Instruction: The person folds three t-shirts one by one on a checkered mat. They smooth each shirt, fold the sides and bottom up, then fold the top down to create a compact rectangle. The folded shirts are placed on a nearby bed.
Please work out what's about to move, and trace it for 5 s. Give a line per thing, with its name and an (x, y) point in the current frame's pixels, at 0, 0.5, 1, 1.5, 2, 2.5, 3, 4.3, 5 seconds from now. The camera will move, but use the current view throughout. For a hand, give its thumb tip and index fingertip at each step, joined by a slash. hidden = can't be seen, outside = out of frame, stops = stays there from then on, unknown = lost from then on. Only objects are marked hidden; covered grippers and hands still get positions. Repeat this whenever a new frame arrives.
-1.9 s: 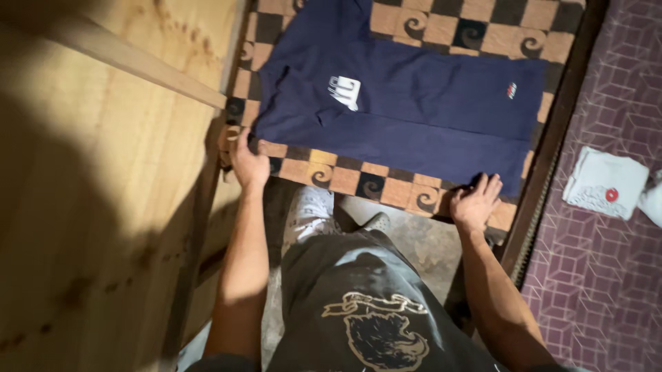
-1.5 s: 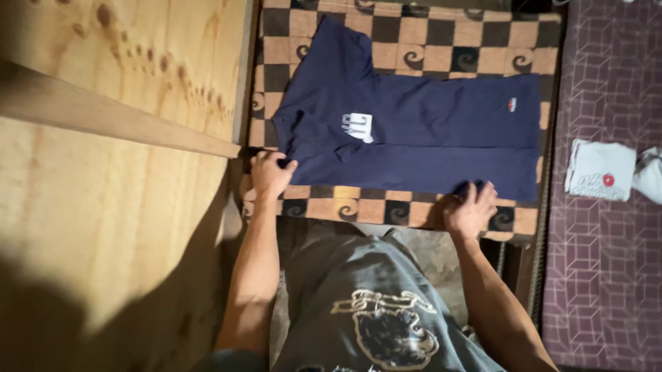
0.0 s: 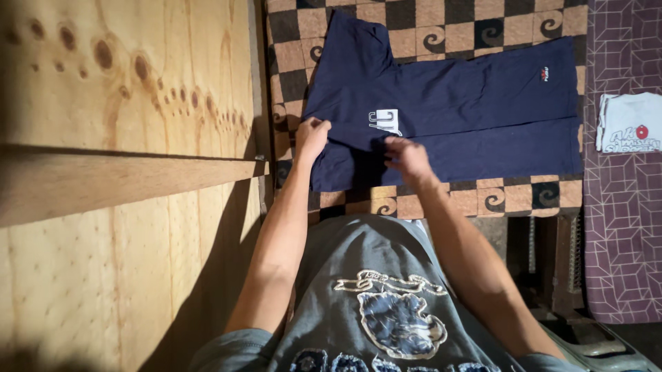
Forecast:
navy NYC t-shirt: (440, 122) (435, 122) (439, 125) (431, 123) (401, 113) (393, 126) (416, 138) (408, 154) (426, 163)
left hand: (328, 124)/(327, 125) (327, 150)/(326, 153) (331, 182)/(329, 180) (327, 174)/(317, 176) (292, 157)/(286, 160) (269, 165)/(249, 169) (389, 93)/(404, 70) (363, 164)/(365, 151) (365, 157)/(355, 142)
right hand: (393, 143)/(386, 138) (398, 157)/(399, 149) (393, 182)/(397, 171) (484, 180)/(475, 177) (542, 169)/(533, 174) (524, 192)/(518, 194) (527, 100)/(524, 84) (532, 163)/(526, 161) (468, 191)/(475, 165)

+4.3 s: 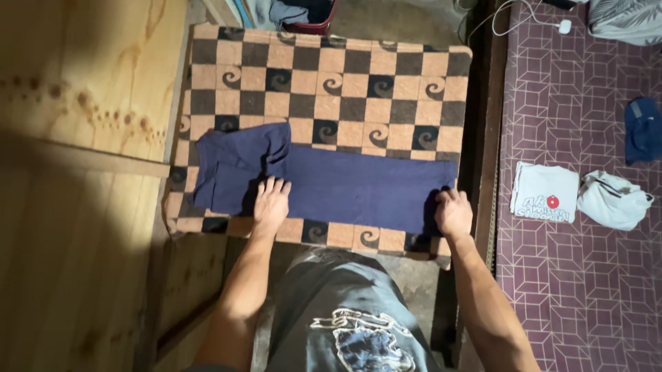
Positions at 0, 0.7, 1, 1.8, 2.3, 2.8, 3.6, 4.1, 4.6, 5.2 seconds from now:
navy NYC t-shirt: (329, 186) (339, 196) (360, 195) (356, 196) (361, 201) (359, 196) (364, 198) (355, 195) (341, 197) (335, 193)
left hand: (283, 194)/(287, 181) (277, 186)/(268, 171) (284, 155)/(269, 137) (235, 197)/(235, 196) (242, 167)/(235, 172) (257, 185)/(246, 182) (261, 179)/(251, 162) (265, 198)/(264, 178) (309, 214)/(310, 188) (308, 217)/(305, 197)
right hand: (442, 202)/(438, 200) (378, 226)/(383, 200) (355, 229)/(359, 199) (351, 225)/(359, 199) (351, 226)/(357, 202) (310, 187)/(308, 180) (314, 192)/(313, 174) (377, 223)/(386, 201) (459, 210)/(467, 209) (440, 194)/(441, 195)

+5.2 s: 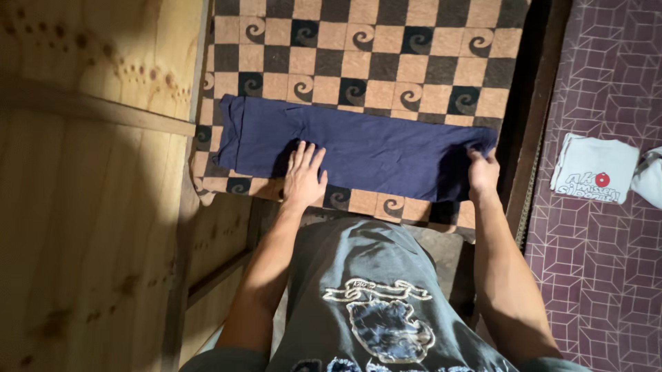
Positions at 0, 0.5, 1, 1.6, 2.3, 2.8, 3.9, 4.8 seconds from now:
navy NYC t-shirt: (354, 149) (326, 147) (342, 149) (343, 146) (394, 142) (359, 138) (366, 143) (382, 115)
left hand: (325, 172)/(322, 149) (292, 170)/(279, 153) (264, 155)/(240, 145) (275, 135)/(260, 119) (295, 154)/(288, 149) (296, 160)/(297, 162) (325, 138)/(317, 140) (331, 150)/(343, 135)
right hand: (471, 149)/(471, 151) (353, 144)/(363, 128) (403, 156)/(414, 146) (425, 142)/(424, 140) (473, 150)/(467, 144) (318, 150)/(340, 120) (396, 167)/(402, 162) (399, 182)/(390, 156)

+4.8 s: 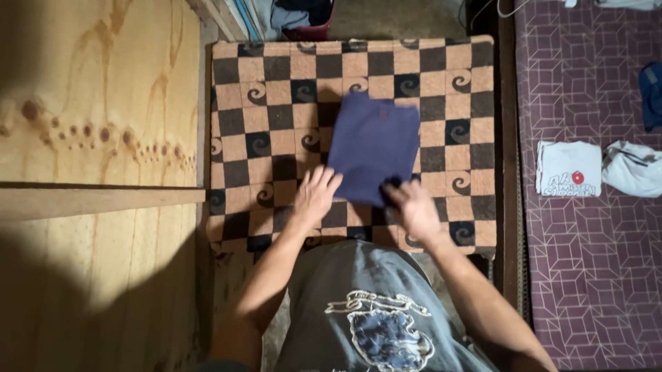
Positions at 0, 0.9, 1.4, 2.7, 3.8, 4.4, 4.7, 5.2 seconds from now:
navy NYC t-shirt: (374, 150) (360, 220) (416, 256) (520, 278) (638, 194) stops
left hand: (331, 186)/(341, 171) (339, 222)/(340, 206) (406, 268)/(419, 249) (527, 278)/(536, 261) (570, 299)/(560, 288) (521, 346)/(520, 340) outside outside
right hand: (398, 209)/(387, 186) (377, 247)/(379, 234) (436, 309)/(456, 289) (561, 319)/(560, 305) (637, 317)/(624, 314) outside outside outside

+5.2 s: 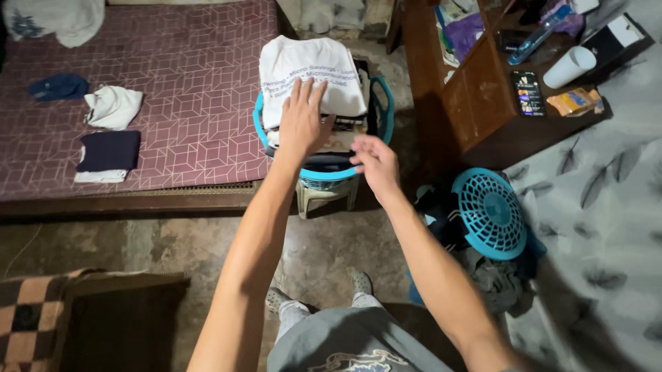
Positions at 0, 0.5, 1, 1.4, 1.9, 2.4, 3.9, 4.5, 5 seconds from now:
white Cebuana Lhuillier t-shirt: (312, 79) (318, 90) (279, 237) outside outside outside outside outside outside
left hand: (332, 119)/(322, 86) (313, 113)/(312, 98) (258, 294)/(249, 272) outside outside outside outside outside outside
right hand: (360, 153)/(356, 139) (353, 136)/(341, 125) (287, 225)/(261, 224) outside outside outside (102, 346)/(97, 343) (127, 366)/(110, 337) (107, 354)/(76, 348)

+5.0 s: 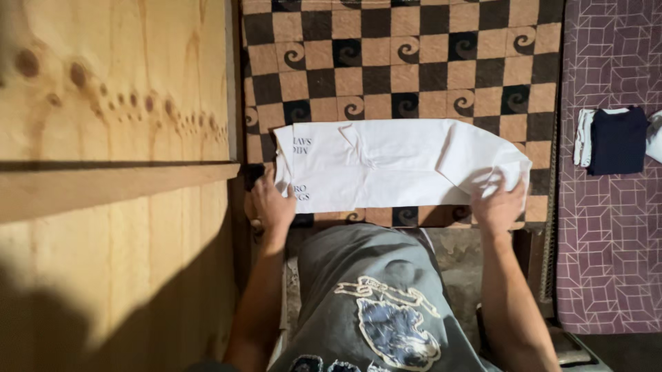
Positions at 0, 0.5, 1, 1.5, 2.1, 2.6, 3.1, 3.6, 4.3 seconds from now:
white Cebuana Lhuillier t-shirt: (398, 165) (394, 153) (394, 111) (393, 85) (400, 107) (391, 120) (382, 124) (371, 118) (379, 124)
left hand: (288, 186)/(274, 170) (313, 135)/(301, 123) (281, 38)/(286, 47) (321, 128)/(302, 104) (313, 165)/(313, 164) (281, 191)/(268, 192) (256, 194)/(255, 198) (249, 206)/(257, 212) (260, 167)/(253, 170)
right hand: (480, 188)/(503, 170) (485, 160)/(487, 151) (512, 52)/(507, 56) (471, 118)/(476, 104) (501, 203)/(500, 187) (492, 196)/(507, 201) (497, 201)/(497, 208) (498, 204)/(496, 209) (423, 205)/(426, 181)

